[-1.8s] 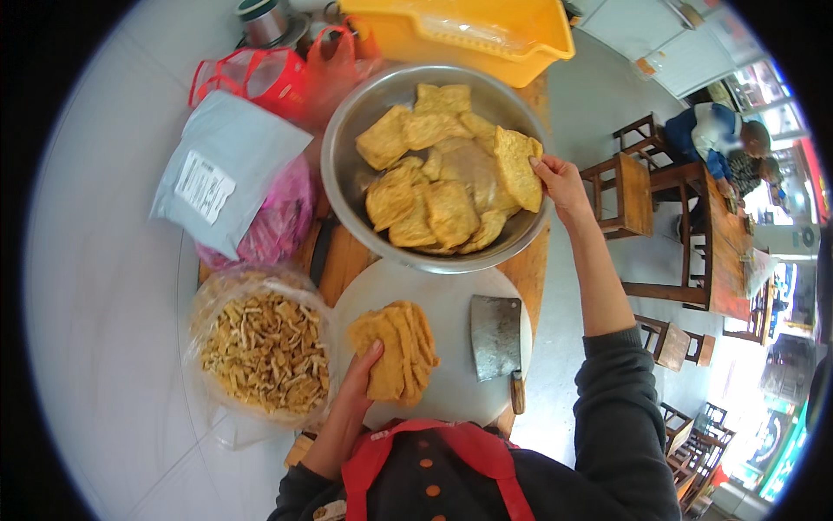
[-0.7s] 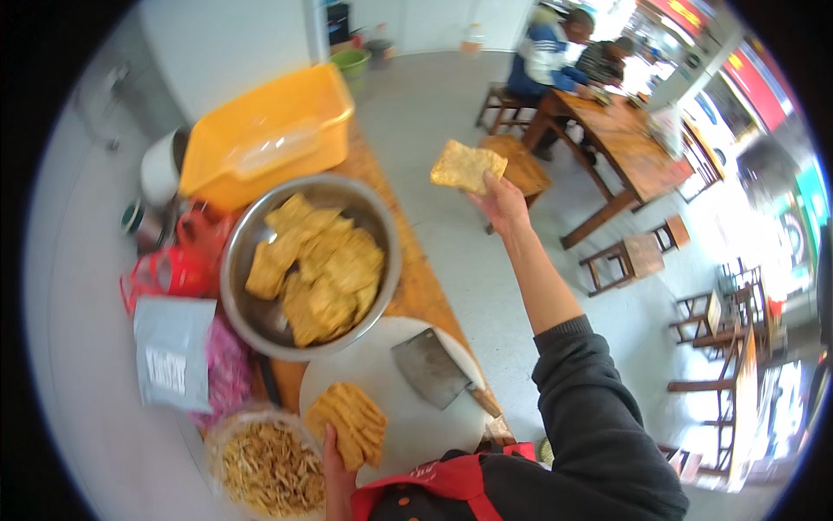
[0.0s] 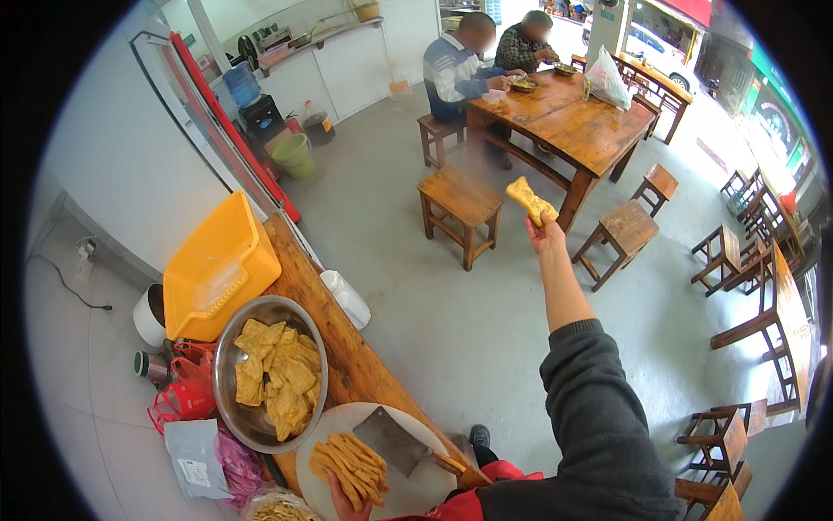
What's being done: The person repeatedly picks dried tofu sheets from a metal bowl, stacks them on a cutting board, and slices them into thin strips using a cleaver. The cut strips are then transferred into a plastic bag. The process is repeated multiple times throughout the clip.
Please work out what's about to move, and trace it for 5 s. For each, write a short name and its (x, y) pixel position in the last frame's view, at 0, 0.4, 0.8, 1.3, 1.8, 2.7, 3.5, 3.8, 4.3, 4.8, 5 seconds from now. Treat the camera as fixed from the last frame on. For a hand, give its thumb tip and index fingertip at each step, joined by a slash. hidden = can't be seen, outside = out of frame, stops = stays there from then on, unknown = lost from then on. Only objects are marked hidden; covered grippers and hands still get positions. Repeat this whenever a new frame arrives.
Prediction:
steel cleaver with wooden handle: (392, 440) (392, 440) (392, 440) (392, 440) (395, 434) (386, 471) (372, 480) (386, 483) (381, 484) (362, 499) (356, 492)
stack of dried tofu sheets: (350, 469) (349, 480) (344, 496) outside (376, 496) stops
dried tofu sheet: (530, 201) (519, 203) (409, 325) (381, 486) hidden hidden hidden hidden hidden hidden hidden
left hand: (323, 471)/(343, 454) (323, 486)/(343, 470) (323, 503)/(335, 483) outside/(325, 517) (369, 488)/(368, 474) (368, 490)/(359, 477) (365, 494)/(359, 485) (364, 500)/(354, 499) (375, 501)/(361, 504) (378, 499)/(367, 500) (380, 499)/(369, 498)
right hand: (542, 209)/(538, 211) (535, 214)/(528, 215) (427, 306)/(425, 294) (373, 476)/(363, 464) (435, 450)/(434, 431) (419, 493)/(414, 479) (405, 505)/(414, 500) (410, 502)/(416, 497) (405, 508)/(412, 503) (386, 517)/(394, 511) (375, 506)/(385, 505)

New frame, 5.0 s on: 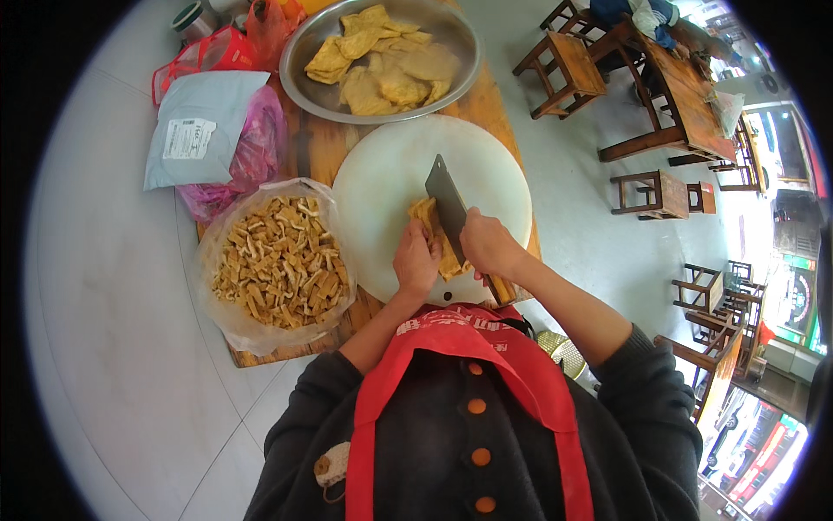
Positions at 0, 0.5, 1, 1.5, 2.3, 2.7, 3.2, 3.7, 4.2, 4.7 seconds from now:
steel cleaver with wooden handle: (446, 204) (440, 211) (429, 187) (485, 186) (447, 204) (482, 210) (461, 204) (477, 87) (474, 193) (477, 190)
stack of dried tofu sheets: (437, 237) (445, 224) (429, 223) (419, 234) (420, 231) (437, 223) (443, 220) (440, 218) (446, 219) (447, 213)
left hand: (432, 241)/(421, 235) (436, 249)/(423, 243) (419, 237)/(408, 233) (403, 238)/(373, 222) (445, 244)/(391, 217) (440, 249)/(417, 194) (446, 244)/(419, 185) (452, 243)/(427, 198) (466, 248)/(439, 200) (458, 232)/(452, 213)
right hand: (465, 231)/(474, 235) (446, 260)/(460, 250) (446, 230)/(452, 219) (511, 224)/(507, 210) (484, 223)/(474, 219) (516, 232)/(516, 227) (496, 231)/(495, 226) (501, 109)/(502, 118) (502, 211)/(508, 207) (518, 220)/(525, 215)

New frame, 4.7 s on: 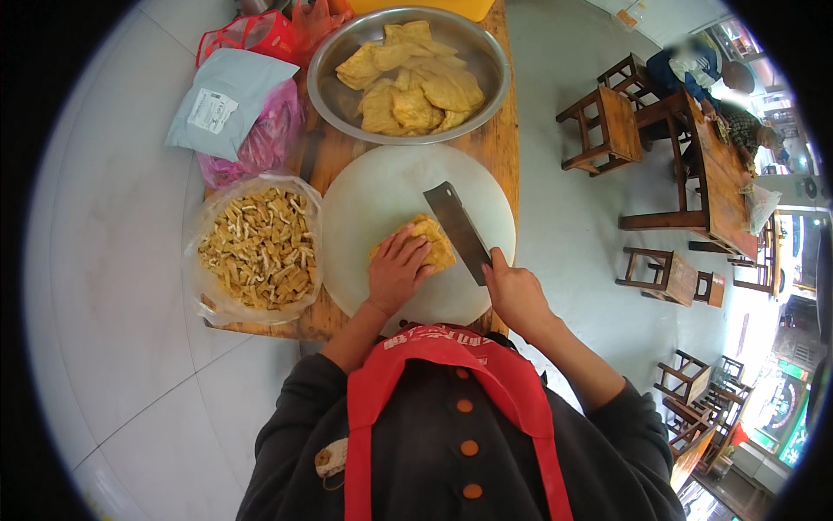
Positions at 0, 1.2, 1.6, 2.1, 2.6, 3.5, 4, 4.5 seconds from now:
steel cleaver with wooden handle: (457, 231) (434, 211) (451, 248) (432, 233) (441, 217) (426, 217) (435, 239) (433, 203)
stack of dried tofu sheets: (423, 245) (414, 246) (413, 246) (409, 246) (409, 248) (403, 247) (407, 246) (410, 245)
left hand: (430, 266)/(428, 246) (426, 266)/(425, 250) (427, 261)/(421, 253) (426, 260)/(419, 252) (423, 258)/(415, 250) (419, 258)/(412, 251) stops
right hand: (486, 272)/(496, 268) (453, 239)/(462, 230) (476, 280)/(487, 273) (452, 266)/(461, 257) (459, 250)/(469, 243) (443, 244)/(452, 240) (460, 265)/(469, 260) (448, 233)/(457, 229)

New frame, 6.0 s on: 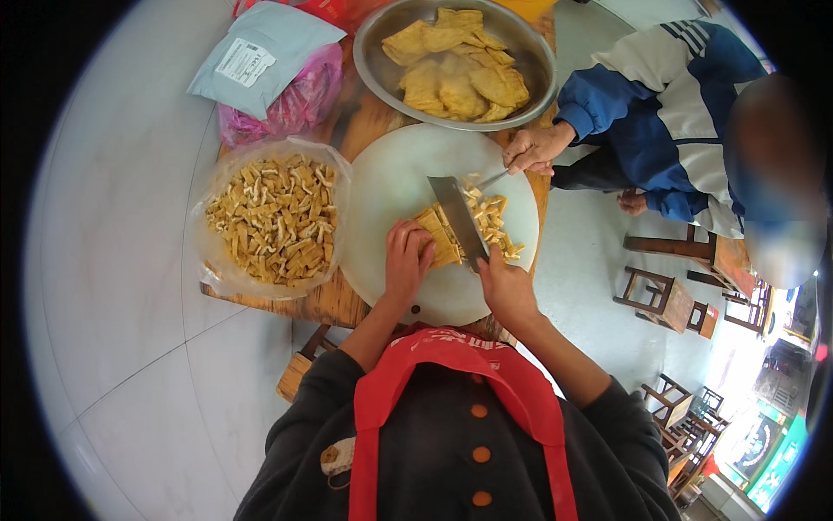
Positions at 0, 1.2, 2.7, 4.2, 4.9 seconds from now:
steel cleaver with wooden handle: (458, 221) (451, 245) (449, 228) (449, 213) (447, 238)
right hand: (478, 264)/(489, 254) (468, 294)/(482, 285) (468, 264)/(478, 257) (458, 247)/(468, 244) (467, 277)/(478, 271)

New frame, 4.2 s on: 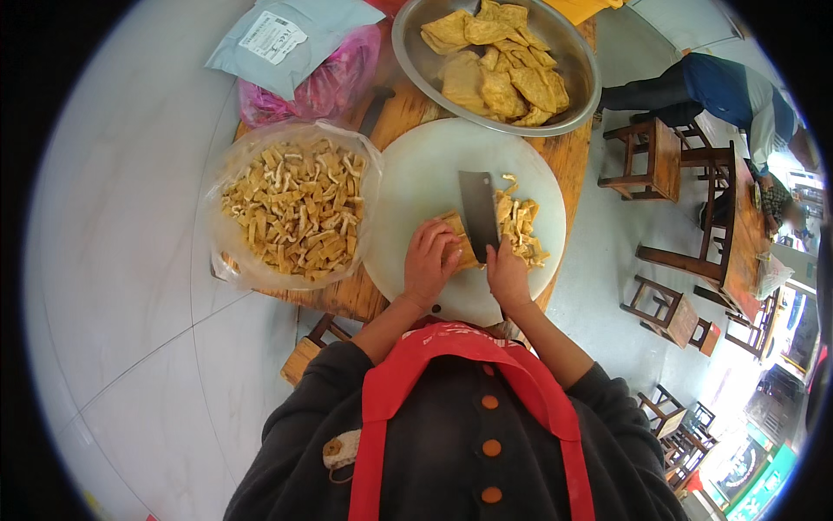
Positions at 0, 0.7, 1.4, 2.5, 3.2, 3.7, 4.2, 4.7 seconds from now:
steel cleaver with wooden handle: (478, 214) (474, 241) (484, 237) (471, 213) (465, 236) (457, 207) (473, 246) (460, 235)
left hand: (456, 249)/(453, 239) (455, 246)/(452, 235) (449, 242)/(445, 233) (449, 238)/(442, 230) (449, 236)/(444, 228) (443, 240)/(445, 227) (443, 239)/(434, 225) (441, 238)/(434, 236)
right hand: (484, 250)/(493, 247) (492, 283)/(503, 277) (499, 278)/(510, 266) (480, 250)/(491, 244) (480, 273)/(491, 266) (467, 247)/(479, 240) (489, 282)/(500, 275) (475, 275)/(485, 271)

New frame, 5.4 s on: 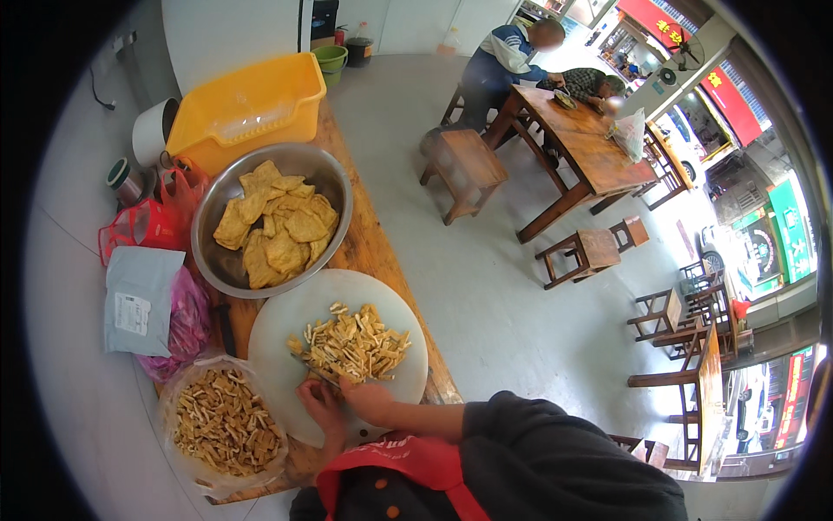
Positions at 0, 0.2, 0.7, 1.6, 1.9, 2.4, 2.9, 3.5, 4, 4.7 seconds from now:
left hand: (323, 383)/(320, 387) (321, 382)/(316, 383) (323, 380)/(318, 380) (327, 381)/(319, 382) (329, 380)/(321, 382) (328, 381)/(320, 382) (324, 380)/(319, 381) (318, 384)/(316, 387) (318, 386)/(314, 387) (311, 380)/(297, 370)
right hand: (352, 397)/(348, 385) (355, 394)/(349, 381) (354, 387)/(354, 378) (367, 392)/(371, 379) (362, 388)/(371, 382) (349, 387)/(352, 377) (361, 384)/(365, 371) (351, 391)/(357, 385) (341, 395)/(344, 384) (362, 395)/(360, 386)

